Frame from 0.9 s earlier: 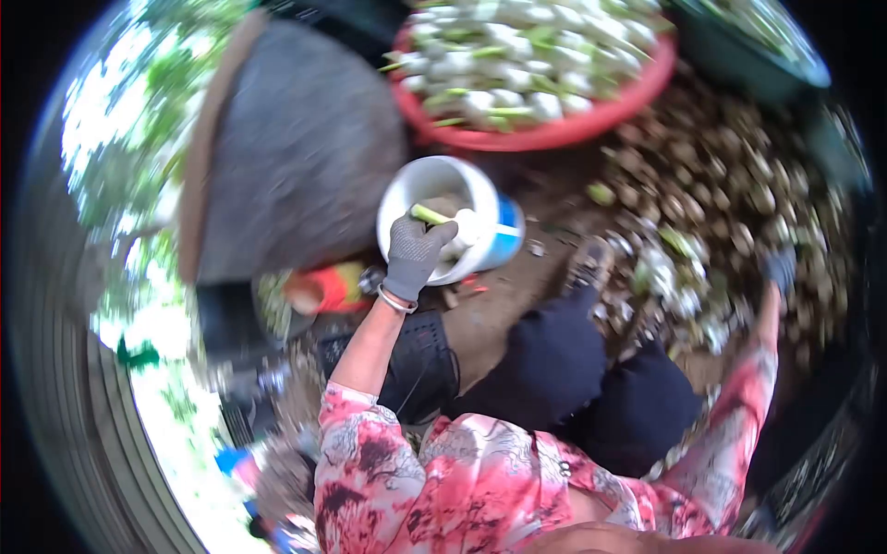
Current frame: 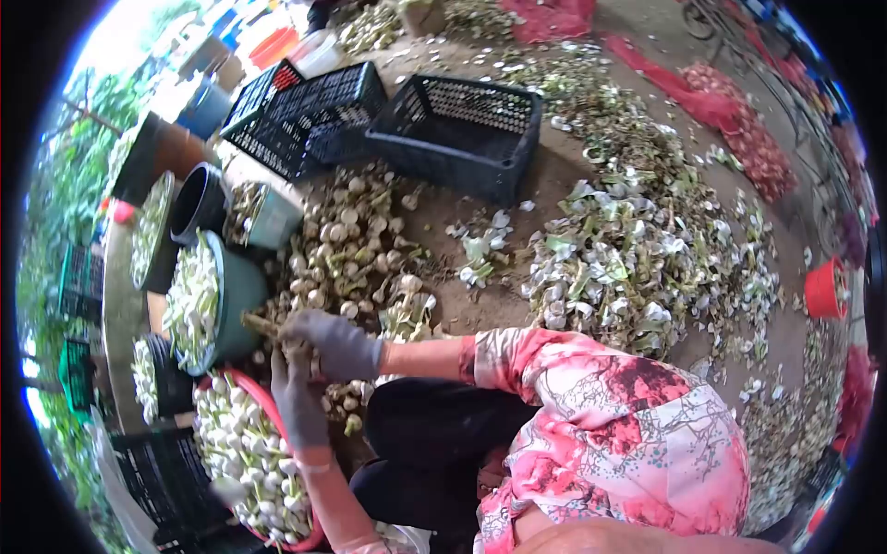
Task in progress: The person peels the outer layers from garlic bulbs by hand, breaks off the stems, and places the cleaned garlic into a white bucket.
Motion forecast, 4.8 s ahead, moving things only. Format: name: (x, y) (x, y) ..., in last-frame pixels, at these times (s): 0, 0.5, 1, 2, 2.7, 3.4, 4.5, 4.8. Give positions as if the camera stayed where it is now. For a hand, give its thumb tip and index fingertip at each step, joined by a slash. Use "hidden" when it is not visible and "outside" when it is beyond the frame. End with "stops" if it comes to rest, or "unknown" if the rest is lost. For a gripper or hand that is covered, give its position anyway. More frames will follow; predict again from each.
garlic bulb with long green stem: (291, 343) (349, 313) (338, 319) (321, 319) (300, 350) (306, 362) (298, 416) (332, 443)
small red-handled knife: hidden (366, 289) (358, 299) (347, 308) (375, 292) (327, 356) (322, 380) (351, 333)
left hand: (290, 361)/(285, 345) (371, 322)/(345, 292) (336, 328)/(333, 306) (321, 326)/(302, 308) (277, 341)/(287, 330) (300, 349)/(297, 349) (291, 396)/(301, 394) (346, 444)/(347, 443)
right hand: (306, 355)/(289, 324) (350, 291)/(353, 291) (358, 297)/(337, 293) (348, 306)/(332, 302) (369, 299)/(356, 295) (320, 352)/(321, 344) (306, 385)/(303, 380) (346, 337)/(345, 333)

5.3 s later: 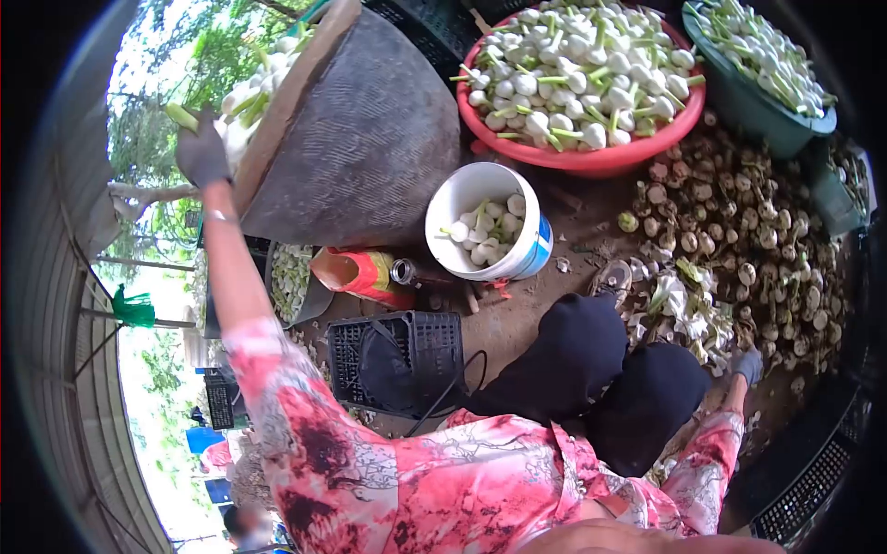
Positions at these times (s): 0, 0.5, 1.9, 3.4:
garlic bulb with short green stem: hidden (748, 281) (709, 256) (642, 211)
left hand: (215, 104)/(213, 122) (727, 308)/(751, 247) (735, 244)/(737, 254) (645, 173)/(666, 199)
right hand: (739, 351)/(746, 346) (763, 276)/(760, 268) (740, 318)/(737, 309) (668, 265)/(669, 245)

